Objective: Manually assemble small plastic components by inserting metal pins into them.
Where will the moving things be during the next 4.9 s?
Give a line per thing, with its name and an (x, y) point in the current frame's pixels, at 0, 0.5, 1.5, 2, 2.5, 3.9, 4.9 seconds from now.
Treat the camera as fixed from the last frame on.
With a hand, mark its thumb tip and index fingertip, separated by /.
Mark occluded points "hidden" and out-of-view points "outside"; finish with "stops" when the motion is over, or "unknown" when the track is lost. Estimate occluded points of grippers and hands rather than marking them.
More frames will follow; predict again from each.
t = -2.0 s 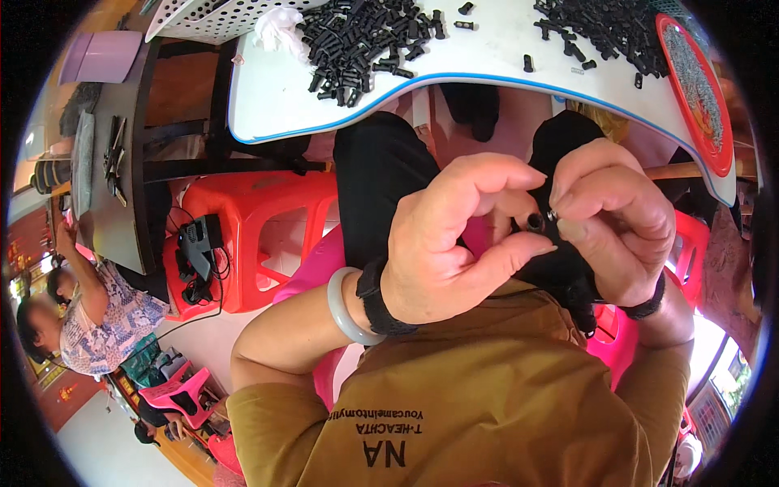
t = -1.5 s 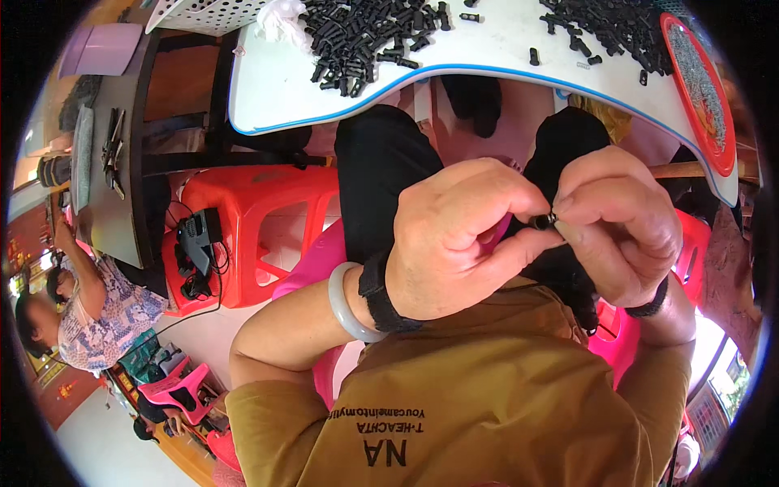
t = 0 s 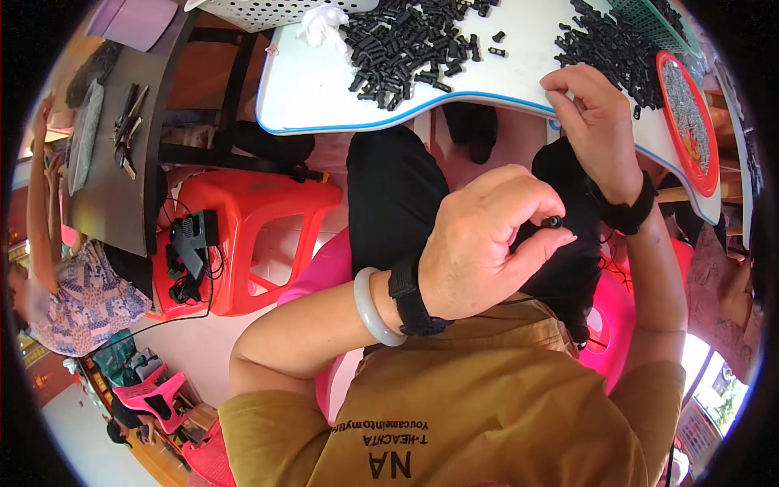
black plastic sleeve: (551, 223) (548, 213) (594, 363) (591, 378) (592, 385) (594, 416) (592, 386)
black plastic plunger: hidden (569, 214) (639, 397) (620, 426) (606, 434) (602, 437) hidden
left hand: (557, 238)/(555, 216) (551, 229)/(559, 199) (590, 380)/(605, 352) (577, 396)/(595, 381) (572, 405)/(571, 391) (581, 430)/(552, 404) (582, 399)/(598, 390)
right hand: (551, 97)/(548, 83) (585, 195)/(566, 148) (652, 390)/(654, 367) (632, 419)/(639, 390) (618, 427)/(622, 396) (616, 447)/(614, 401) (609, 400)/(583, 393)

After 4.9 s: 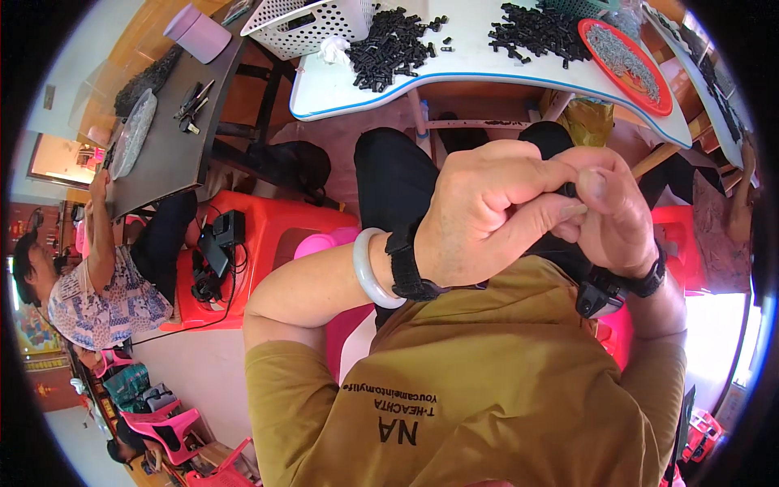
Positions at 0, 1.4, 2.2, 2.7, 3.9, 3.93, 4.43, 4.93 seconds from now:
black plastic sleeve: (566, 191) (580, 184) (582, 157) (571, 158) (481, 77) (471, 71) hidden hidden
left hand: (569, 215)/(578, 199) (568, 220)/(574, 177) (550, 163)/(568, 153) (541, 152)/(562, 163) (460, 79)/(480, 87) (457, 81)/(475, 88) (470, 97)/(478, 102) (481, 107)/(488, 111)
right hand: (579, 179)/(570, 217) (595, 150)/(583, 196) (606, 119)/(558, 151) (593, 119)/(554, 147) (493, 47)/(489, 97) (482, 44)/(479, 89) outside (458, 35)/(454, 30)

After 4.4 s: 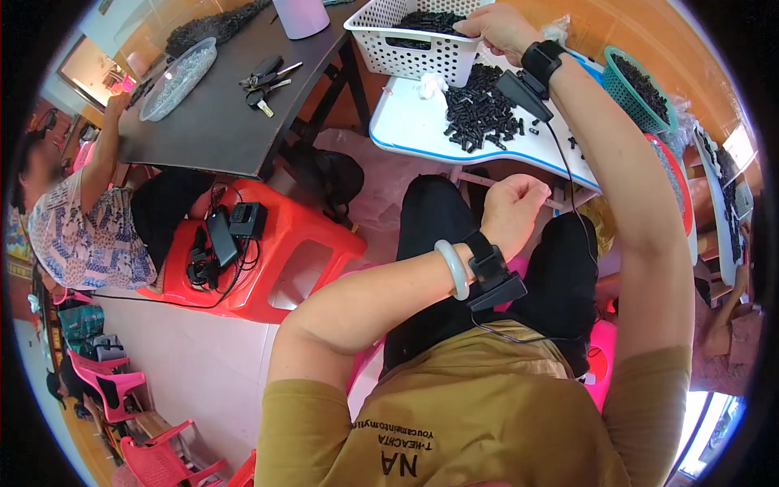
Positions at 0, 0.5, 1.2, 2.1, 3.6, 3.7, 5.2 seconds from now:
black plastic sleeve: hidden hidden hidden (562, 189) hidden hidden (585, 216)
left hand: (543, 188)/(547, 193) (547, 198)/(550, 203) (540, 200)/(541, 204) (556, 197)/(558, 188) (546, 190)/(549, 182) (545, 189)/(548, 180) (576, 229)/(585, 206)
right hand: (459, 26)/(464, 29) (541, 116)/(538, 109) (538, 138)/(539, 136) (578, 186)/(570, 188) (543, 194)/(538, 181) (542, 195)/(538, 182) (597, 216)/(593, 205)

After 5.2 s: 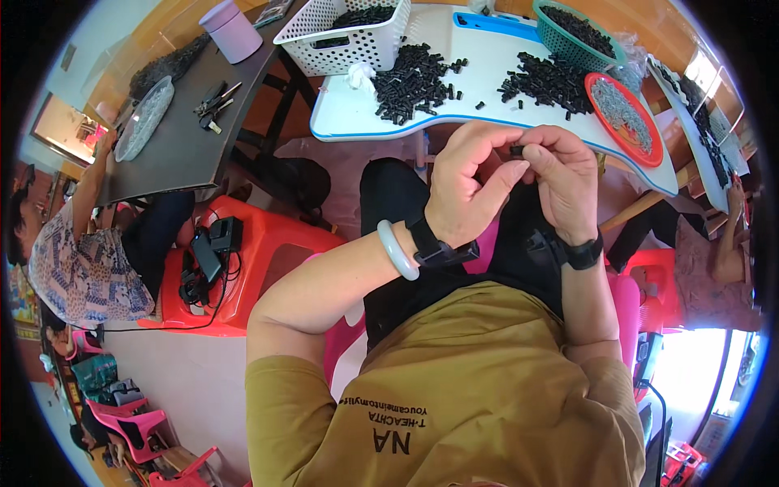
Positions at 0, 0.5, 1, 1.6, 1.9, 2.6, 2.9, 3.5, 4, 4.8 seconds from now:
black plastic sleeve: (517, 151) (543, 178) (542, 173) (555, 193) (562, 214) (517, 166) (517, 169) (520, 174) (520, 168) (560, 207)
left hand: (511, 166)/(513, 141) (533, 192)/(541, 172) (538, 192)/(540, 176) (552, 208)/(555, 169) (557, 230)/(555, 175) (523, 172)/(524, 163) (525, 181)/(523, 169) (526, 184)/(525, 174) (528, 181)/(526, 165) (555, 232)/(554, 195)
right hand: (531, 149)/(525, 139) (565, 179)/(557, 160) (567, 185)/(567, 164) (583, 194)/(578, 174) (575, 224)/(571, 196) (541, 159)/(538, 151) (536, 110)/(534, 105) (518, 110)/(517, 102) (533, 116)/(532, 114) (574, 206)/(579, 195)

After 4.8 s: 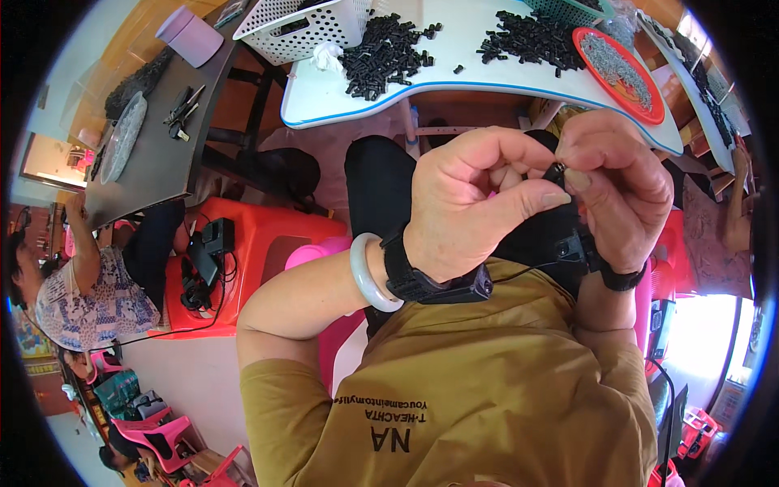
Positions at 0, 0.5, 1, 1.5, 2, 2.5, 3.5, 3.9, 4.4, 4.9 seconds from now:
black plastic sleeve: (554, 174) (544, 164) (532, 159) (530, 162) (531, 162) (505, 125) (517, 131) (552, 173) (558, 178) (553, 180)
black plastic plunger: hidden hidden hidden (501, 72) (516, 78) (519, 101) (557, 137) (584, 171) (568, 172) (561, 174)
left hand: (550, 205)/(546, 160) (548, 189)/(545, 151) (533, 178)/(533, 151) (533, 182)/(531, 157) (534, 182)/(532, 157) (514, 146)/(508, 126) (519, 148)/(518, 128) (549, 191)/(545, 160) (551, 198)/(549, 166) (550, 196)/(550, 176)
right hand: (570, 172)/(575, 159) (555, 80)/(547, 69) (531, 64)/(528, 56) (516, 67)/(512, 58) (503, 76)/(502, 71) (527, 92)/(518, 73) (565, 147)/(557, 120) (597, 187)/(591, 158) (580, 189)/(574, 165) (569, 181)/(560, 165)

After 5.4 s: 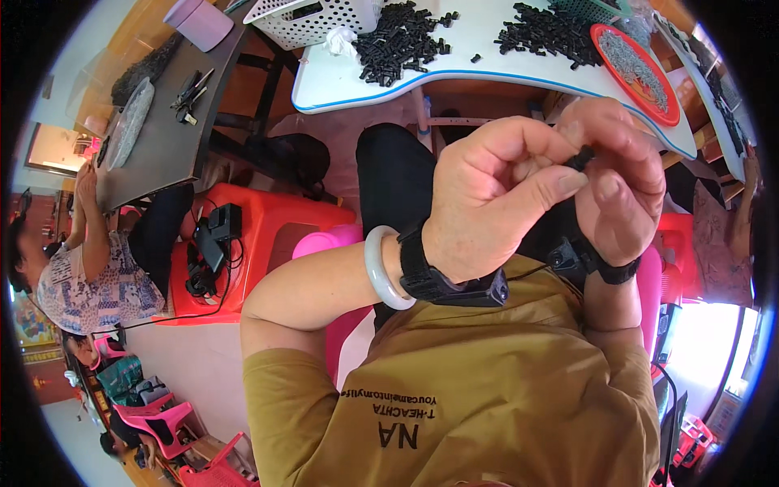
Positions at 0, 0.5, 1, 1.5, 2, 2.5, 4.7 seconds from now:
black plastic sleeve: (575, 164) (566, 160) (567, 167) (544, 145) hidden hidden hidden
left hand: (567, 181)/(566, 158) (566, 179)/(567, 155) (561, 185)/(562, 159) (554, 161)/(542, 131) (488, 104)/(489, 107) (498, 105)/(498, 104) (499, 116)/(501, 115)
right hand: (603, 181)/(579, 120) (590, 144)/(548, 165) (589, 152)/(552, 160) (562, 125)/(543, 140) outside outside (525, 27)/(519, 23)

